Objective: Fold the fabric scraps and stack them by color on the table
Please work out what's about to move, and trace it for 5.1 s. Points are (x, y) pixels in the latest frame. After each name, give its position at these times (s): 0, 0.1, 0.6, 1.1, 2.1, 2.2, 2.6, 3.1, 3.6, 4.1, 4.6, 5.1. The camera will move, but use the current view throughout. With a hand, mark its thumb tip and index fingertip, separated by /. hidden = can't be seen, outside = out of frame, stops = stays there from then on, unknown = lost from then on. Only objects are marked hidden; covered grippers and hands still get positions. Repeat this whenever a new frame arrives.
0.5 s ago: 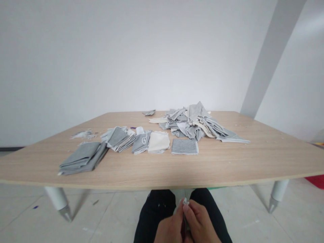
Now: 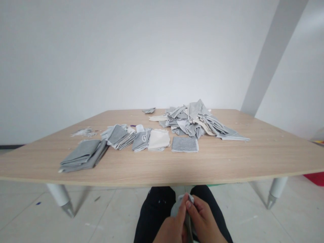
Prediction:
gray fabric scrap with pale edges: (184, 213) (186, 216) (188, 226) (187, 231) (184, 221) (184, 222) (180, 217) (185, 230) (184, 227) (181, 226) (188, 228) (191, 232)
left hand: (187, 242)/(184, 198) (186, 241)/(186, 197) (184, 221)/(188, 214) outside (164, 210)/(167, 217) (163, 209)/(166, 215) (162, 223)/(168, 220) (174, 214)/(169, 219) (175, 211)/(180, 208) (172, 206)/(176, 211) (174, 212)/(171, 216) (189, 223)/(193, 219)
right hand: (186, 202)/(184, 211) (187, 203)/(186, 213) (192, 224)/(198, 228) (193, 224)/(194, 231) (198, 214)/(202, 225) (198, 216)/(198, 225) (200, 223)/(194, 202) (187, 213)/(188, 207) (190, 216)/(194, 208) (183, 219)/(184, 209) (192, 213)/(193, 209) (194, 221)/(194, 217)

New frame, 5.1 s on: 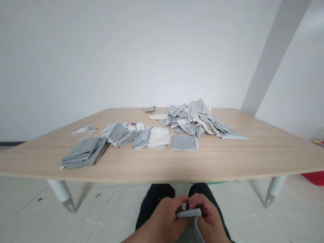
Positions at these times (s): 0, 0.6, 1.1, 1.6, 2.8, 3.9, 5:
gray fabric scrap with pale edges: (190, 227) (190, 228) (190, 227) (188, 228) (187, 223) (186, 169) (186, 177)
left hand: (188, 219)/(192, 216) (184, 218)/(185, 220) (186, 213)/(185, 220) (186, 209)/(186, 216) (164, 204)/(169, 207) (174, 151)/(168, 153) (177, 165)/(176, 166)
right hand: (193, 217)/(193, 213) (189, 212)/(190, 216) (187, 207)/(189, 212) (189, 213)/(189, 215) (205, 221)/(204, 223) (199, 163)/(201, 162) (197, 161)/(197, 163)

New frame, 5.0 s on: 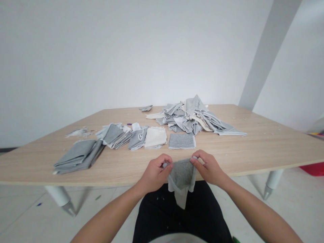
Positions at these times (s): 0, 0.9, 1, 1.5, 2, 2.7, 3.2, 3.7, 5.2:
gray fabric scrap with pale edges: (182, 178) (177, 179) (177, 179) (177, 181) (178, 181) (175, 182) (177, 182) (180, 143) (183, 142)
left hand: (173, 166)/(171, 166) (157, 167)/(157, 166) (157, 167)/(158, 165) (157, 168)/(159, 166) (157, 167)/(158, 167) (155, 170)/(156, 169) (156, 170)/(159, 167) (164, 134)/(166, 133) (182, 141)/(183, 138)
right hand: (192, 161)/(192, 162) (196, 164)/(195, 165) (196, 165)/(195, 166) (197, 166)/(197, 170) (197, 168)/(198, 170) (197, 169)/(198, 172) (198, 169)/(199, 173) (195, 133)/(196, 135) (185, 137)/(184, 135)

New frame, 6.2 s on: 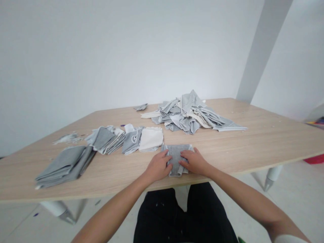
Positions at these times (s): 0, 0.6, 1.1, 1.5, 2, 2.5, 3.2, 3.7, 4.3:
gray fabric scrap with pale edges: (176, 159) (177, 159) (176, 159) (175, 158) (174, 158) (169, 158) (183, 156) (181, 155) (178, 154)
left hand: (171, 164)/(172, 156) (170, 157)/(164, 152) (165, 155)/(164, 157) (169, 155)/(164, 153) (167, 152)/(165, 154) (160, 150)/(160, 152) (179, 148)/(178, 151) (183, 169)/(184, 156) (170, 164)/(178, 157)
right hand: (180, 161)/(179, 156) (182, 163)/(183, 158) (182, 162)/(183, 158) (178, 162)/(181, 160) (177, 162)/(180, 158) (172, 163)/(175, 160) (187, 167)/(186, 162) (188, 161)/(182, 153) (185, 153)/(183, 147)

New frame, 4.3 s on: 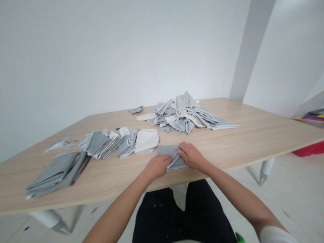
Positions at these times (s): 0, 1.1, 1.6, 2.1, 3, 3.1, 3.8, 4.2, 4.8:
gray fabric scrap with pale edges: (174, 155) (174, 151) (172, 147) (169, 154) stops
large light gray fabric piece: hidden hidden (189, 118) (189, 119) (203, 205) (203, 215) (196, 198) (163, 192) (170, 201)
left hand: (166, 165)/(174, 157) (178, 168)/(175, 152) (179, 166)/(177, 153) (177, 166)/(176, 153) (203, 233)/(199, 195) (190, 222)/(189, 205) (153, 206)/(161, 202) (97, 195)/(90, 197) unknown
right hand: (180, 153)/(178, 147) (177, 157)/(175, 150) (184, 124)/(186, 126) (194, 94)/(192, 104) (218, 197)/(206, 193) (221, 202)/(214, 194) (231, 166)/(228, 166) (250, 155)/(241, 152) (207, 220)/(204, 201)

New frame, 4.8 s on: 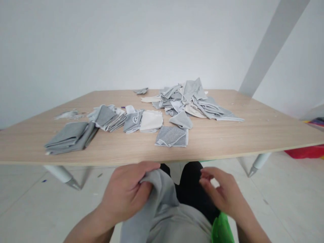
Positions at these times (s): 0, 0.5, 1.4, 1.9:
large light gray fabric piece: (172, 169) (179, 176) (194, 146) (203, 119)
right hand: (201, 188)/(200, 175) (204, 162)/(198, 157) (223, 94)/(226, 95) (226, 94)/(226, 92)

